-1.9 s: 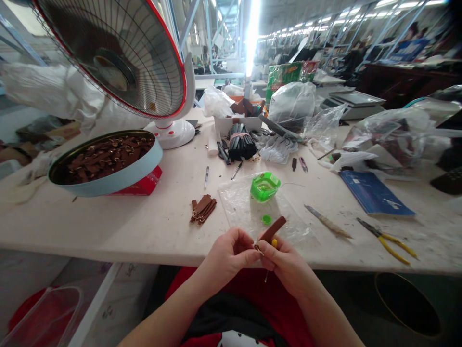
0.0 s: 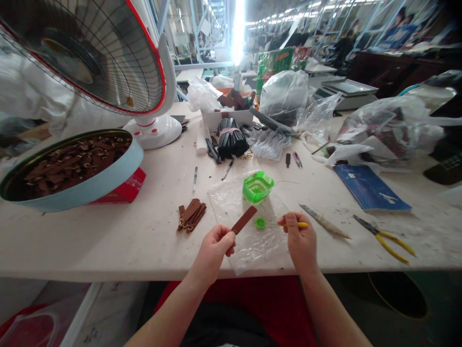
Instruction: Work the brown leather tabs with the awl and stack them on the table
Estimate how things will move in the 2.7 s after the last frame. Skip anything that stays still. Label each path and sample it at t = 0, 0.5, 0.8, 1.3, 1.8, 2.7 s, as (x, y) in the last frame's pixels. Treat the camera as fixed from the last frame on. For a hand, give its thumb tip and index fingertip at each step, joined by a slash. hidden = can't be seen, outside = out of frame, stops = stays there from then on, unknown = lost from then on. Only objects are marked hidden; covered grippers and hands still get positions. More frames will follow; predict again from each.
yellow-handled awl: (293, 225) (299, 250) (319, 259) (278, 254) (259, 261) (281, 276)
brown leather tab with metal ring: (244, 220) (263, 233) (260, 241) (262, 244) (255, 248) hidden
left hand: (235, 235)/(232, 240) (252, 252)/(248, 257) (244, 257)/(241, 260) (247, 266)/(244, 265) (236, 268)/(234, 268) (196, 222)/(188, 209)
right hand: (289, 214)/(285, 221) (313, 234)/(299, 244) (338, 244)/(317, 251) (260, 250)/(264, 263) (238, 263)/(243, 269) (263, 269)/(255, 262)

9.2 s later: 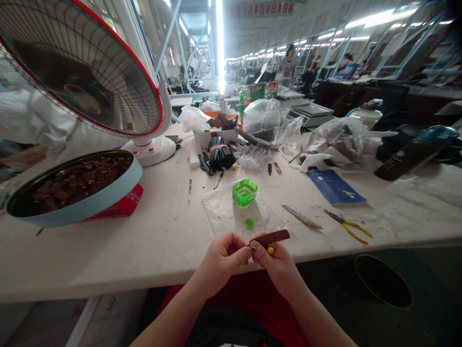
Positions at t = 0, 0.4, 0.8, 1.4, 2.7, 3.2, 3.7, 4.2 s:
yellow-handled awl: (271, 251) (281, 254) (282, 255) (277, 250) (277, 217) (276, 216) (288, 227) (286, 239)
brown leather tab with metal ring: (271, 238) (277, 242) (279, 242) (272, 239) (244, 212) (240, 210) (255, 215) (255, 223)
left hand: (253, 249)/(243, 254) (254, 250)/(245, 254) (260, 250)/(248, 254) (256, 251)/(247, 255) (238, 221)/(235, 226) (237, 221)/(233, 226) (250, 230)/(245, 235) (243, 236)/(241, 240)
right hand: (252, 242)/(252, 252) (260, 244)/(259, 253) (261, 244)/(261, 252) (256, 244)/(258, 254) (278, 204)/(269, 210) (276, 205)/(269, 211) (299, 210)/(282, 215) (281, 225)/(271, 232)

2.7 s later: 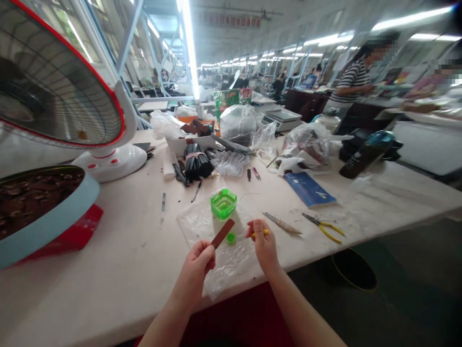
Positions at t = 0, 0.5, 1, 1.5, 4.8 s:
yellow-handled awl: (258, 234) (257, 233) (268, 252) (268, 268) hidden
brown leather tab with metal ring: (222, 233) (218, 231) (233, 235) (234, 244) hidden
left hand: (215, 246)/(212, 252) (215, 245)/(211, 251) (227, 259)/(223, 264) (219, 269)/(217, 274) unknown
right hand: (258, 219)/(250, 225) (256, 221)/(249, 227) (279, 231)/(262, 237) (260, 252)/(251, 258) unknown

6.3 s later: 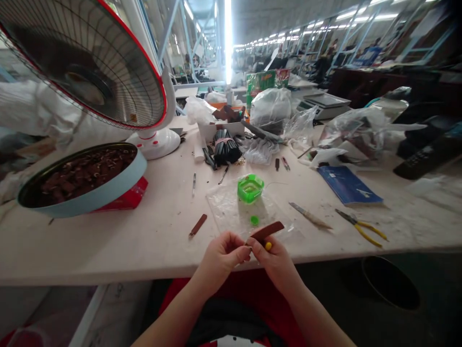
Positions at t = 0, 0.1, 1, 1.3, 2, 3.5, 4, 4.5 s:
yellow-handled awl: (268, 246) (269, 247) (283, 221) (274, 215) (289, 227) (251, 236) (248, 237) (245, 238)
brown leather tab with metal ring: (266, 232) (267, 233) (247, 220) (243, 214) (255, 219) (198, 227) stops
left hand: (251, 248)/(242, 252) (250, 246)/(242, 250) (237, 229)/(236, 234) (235, 223)/(232, 229) (249, 231)/(246, 239) (183, 232)/(182, 238) (110, 172)/(105, 174) (157, 188)/(164, 189)
right hand: (248, 239)/(250, 245) (250, 238)/(251, 246) (282, 207)/(272, 213) (271, 204)/(266, 211) (306, 211)/(287, 218) (239, 227)/(234, 233) unknown

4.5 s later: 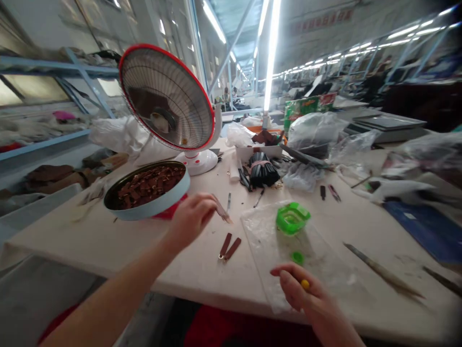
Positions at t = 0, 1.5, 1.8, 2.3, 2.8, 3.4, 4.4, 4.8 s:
yellow-handled awl: (305, 284) (364, 311) (349, 314) (354, 318) (342, 303) (340, 314) (337, 260) (369, 286)
brown leather tab with metal ring: (221, 209) (345, 279) (339, 284) (343, 289) (327, 280) (332, 286) (292, 250) (311, 260)
right hand: (280, 274)/(271, 279) (343, 303)/(324, 291) (322, 293)/(319, 300) (326, 294)/(323, 306) (317, 287)/(318, 302) (312, 292)/(310, 302) (336, 246)/(326, 252) (392, 269)/(363, 274)

